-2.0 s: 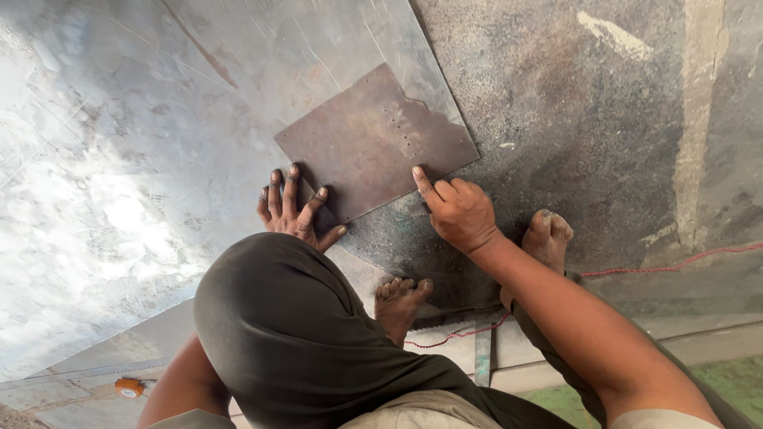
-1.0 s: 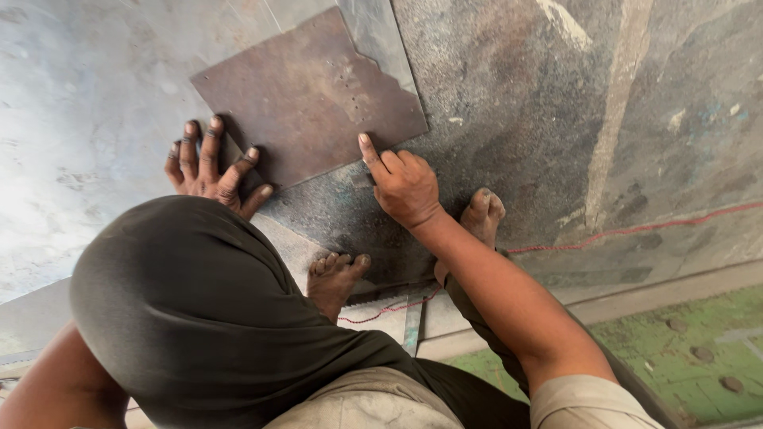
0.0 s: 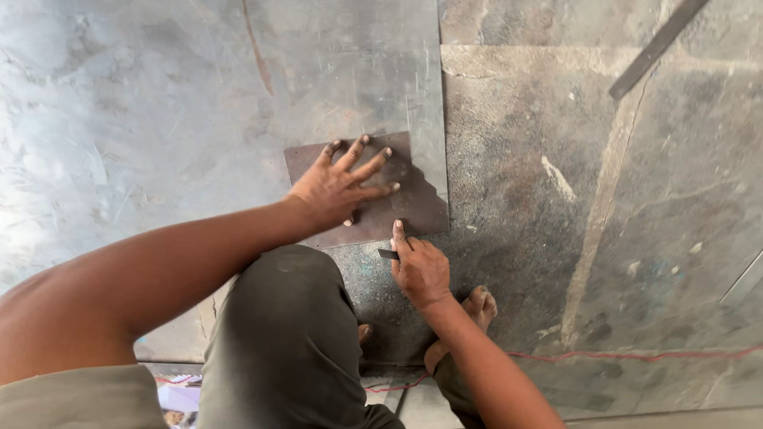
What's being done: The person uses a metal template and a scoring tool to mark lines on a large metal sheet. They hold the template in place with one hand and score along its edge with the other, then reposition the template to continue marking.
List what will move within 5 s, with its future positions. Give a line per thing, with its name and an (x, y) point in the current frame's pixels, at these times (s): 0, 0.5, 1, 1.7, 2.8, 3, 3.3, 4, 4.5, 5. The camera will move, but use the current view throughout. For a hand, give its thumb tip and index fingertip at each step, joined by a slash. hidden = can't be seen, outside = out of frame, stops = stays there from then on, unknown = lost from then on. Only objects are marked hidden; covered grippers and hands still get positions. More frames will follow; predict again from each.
flat dark metal scoring tool: (391, 255) (440, 162) (416, 151) (431, 158) (436, 183) (446, 191) (441, 190) (458, 206) (450, 206) (452, 211)
left hand: (355, 225)/(396, 190) (363, 203)/(411, 184) (363, 205)/(405, 186) (366, 204)/(409, 185) (366, 209)/(411, 188) stops
right hand: (394, 251)/(397, 221) (437, 165)/(442, 155) (417, 168)/(421, 132) (434, 170)/(432, 142) (451, 199)/(434, 173) (460, 207)/(447, 180) (454, 203)/(436, 180) (470, 221)/(457, 200) (470, 223)/(450, 199) (453, 224)/(457, 201)

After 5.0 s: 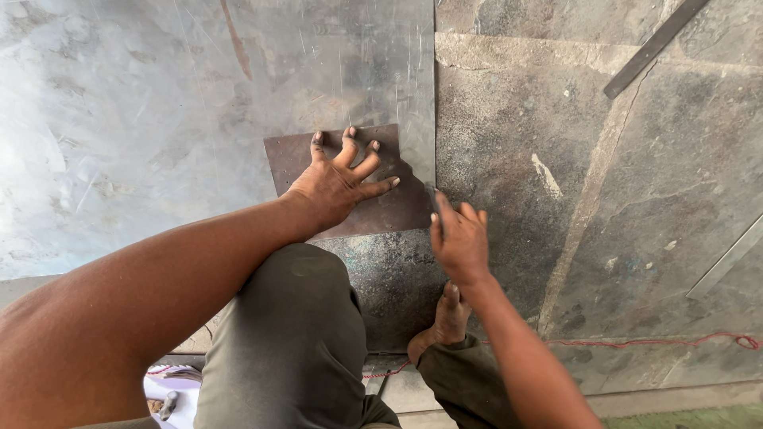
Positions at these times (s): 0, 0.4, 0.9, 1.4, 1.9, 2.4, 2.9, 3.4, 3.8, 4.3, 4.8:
rusty brown metal template: (346, 182) (346, 183) (348, 184) (351, 184) (352, 185) (352, 185) (352, 183) (350, 182) (348, 175) (324, 181) (327, 180)
flat dark metal scoring tool: (435, 203) (428, 198) (433, 198) (432, 183) (425, 187) (418, 187) (422, 176) (427, 129) (454, 174) (406, 225) (406, 207)
left hand: (346, 204)/(396, 182) (346, 206)/(395, 184) (348, 203)/(396, 184) (350, 202)/(397, 183) (348, 202)/(394, 183) (348, 203)/(394, 184) (349, 199)/(395, 181) (350, 202)/(396, 184) (352, 200)/(397, 180) (312, 236)/(318, 187) (274, 268)/(259, 225)
right hand: (435, 216)/(441, 193) (424, 216)/(433, 191) (438, 215)/(434, 192) (433, 199)/(432, 185) (420, 196)/(426, 170) (417, 200)/(423, 175) (422, 192)/(423, 187) (427, 138)/(431, 149) (445, 177)/(457, 165) (396, 234)/(425, 225) (373, 227)/(414, 218)

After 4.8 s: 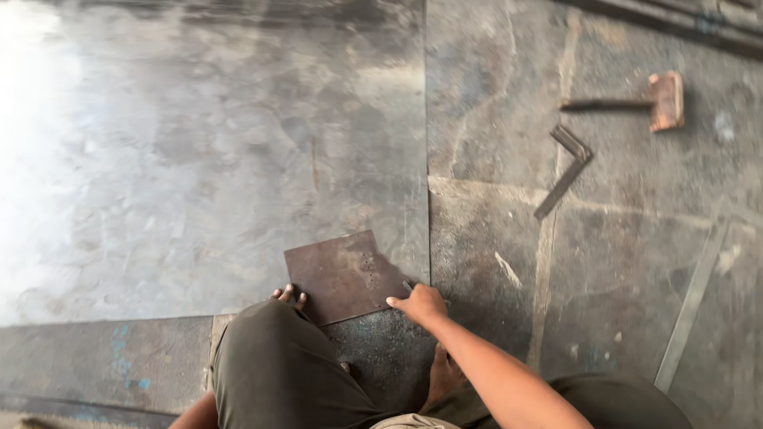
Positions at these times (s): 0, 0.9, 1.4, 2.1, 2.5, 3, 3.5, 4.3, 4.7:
rusty brown metal template: (345, 278) (174, 185) (58, 123) outside stops
flat dark metal scoring tool: (409, 287) (141, 242) outside outside outside outside outside outside outside
large grey metal sheet: (203, 167) (203, 167) (203, 167) (203, 167) (203, 167) (203, 167) (203, 167) (203, 167) outside
long toothed saw blade: hidden (52, 271) (52, 271) outside outside stops
left hand: (308, 325)/(305, 288) (188, 406)/(178, 395) outside outside outside outside outside outside outside
right hand: (384, 300)/(414, 298) (318, 120)/(340, 112) outside outside outside outside outside outside outside

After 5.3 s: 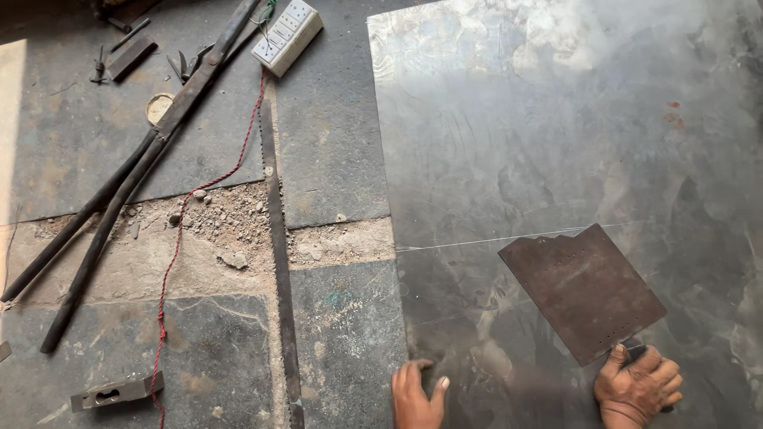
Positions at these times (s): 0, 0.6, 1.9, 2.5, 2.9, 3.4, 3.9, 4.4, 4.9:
rusty brown metal template: (581, 290) (581, 290) (581, 290) (581, 290) (557, 357) (528, 343) (506, 334) (510, 347) (527, 354)
flat dark metal scoring tool: (635, 354) (656, 342) (656, 372) (663, 427) (591, 410) (517, 392) (458, 378) (471, 383) outside
large grey metal sheet: (596, 286) (566, 331) stops
left hand: (450, 373)/(429, 352) (503, 185)/(476, 156) (489, 210)/(470, 174) (447, 248)/(478, 243) (495, 168)/(500, 143) (465, 267)/(482, 255) (487, 289)/(516, 256) (493, 284)/(506, 263) (534, 259)/(551, 271)
right hand: (615, 329)/(645, 344) (640, 312)/(674, 322) (627, 337)/(668, 353) (606, 350)/(680, 358) (560, 407)/(644, 408) (505, 379)/(543, 399) (456, 361)/(489, 394) (482, 364)/(479, 390) outside

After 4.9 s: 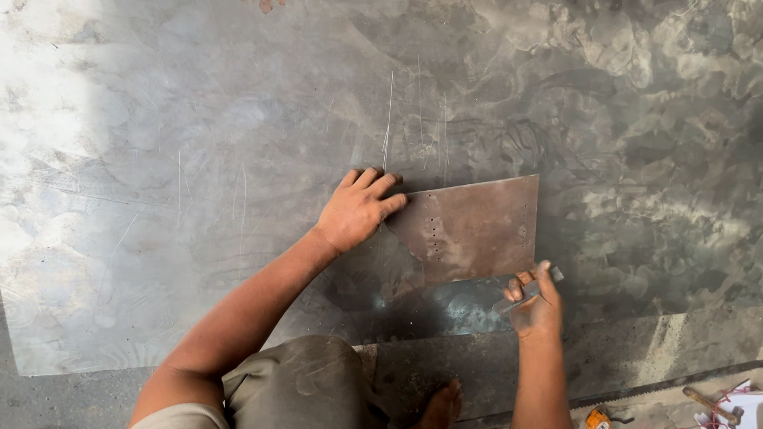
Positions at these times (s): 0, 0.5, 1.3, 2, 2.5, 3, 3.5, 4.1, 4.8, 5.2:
rusty brown metal template: (467, 231) (445, 226) (444, 222) (440, 223) (437, 223) (444, 220) stops
flat dark metal scoring tool: (527, 292) (491, 271) stops
left hand: (383, 206)/(400, 197) (370, 222)/(384, 196) (372, 211)/(382, 183) stops
right hand: (557, 261)/(525, 262) (467, 268)/(495, 250) stops

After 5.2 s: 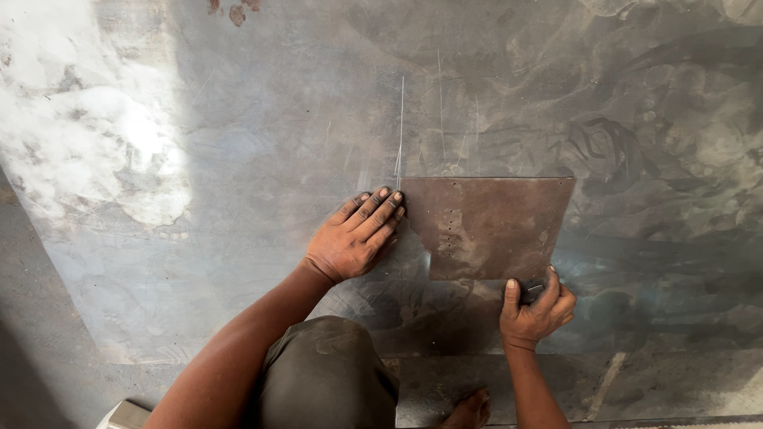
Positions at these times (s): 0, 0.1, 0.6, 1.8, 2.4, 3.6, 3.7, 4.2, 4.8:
rusty brown metal template: (489, 226) (488, 227) (483, 228) (479, 223) (471, 225) (470, 225) (470, 226) (481, 227) (491, 228)
flat dark metal scoring tool: (534, 290) (534, 290) (534, 294) (580, 238) (565, 238) (566, 238) (566, 238) (574, 239) (581, 237)
left hand: (393, 235)/(402, 207) (393, 234)/(401, 207) (394, 238)/(403, 210) (380, 234)/(386, 210) (382, 235)/(385, 208) (381, 235)/(383, 205) (381, 236)/(384, 207) (385, 235)/(392, 208) (389, 236)/(399, 210)
right hand: (509, 282)/(549, 268) (510, 283)/(550, 270) (512, 285)/(552, 272) (538, 233)/(554, 203) (520, 246)/(541, 209) (519, 241)/(543, 206) (521, 241)/(542, 207) (532, 231)/(545, 205) (545, 227)/(561, 201)

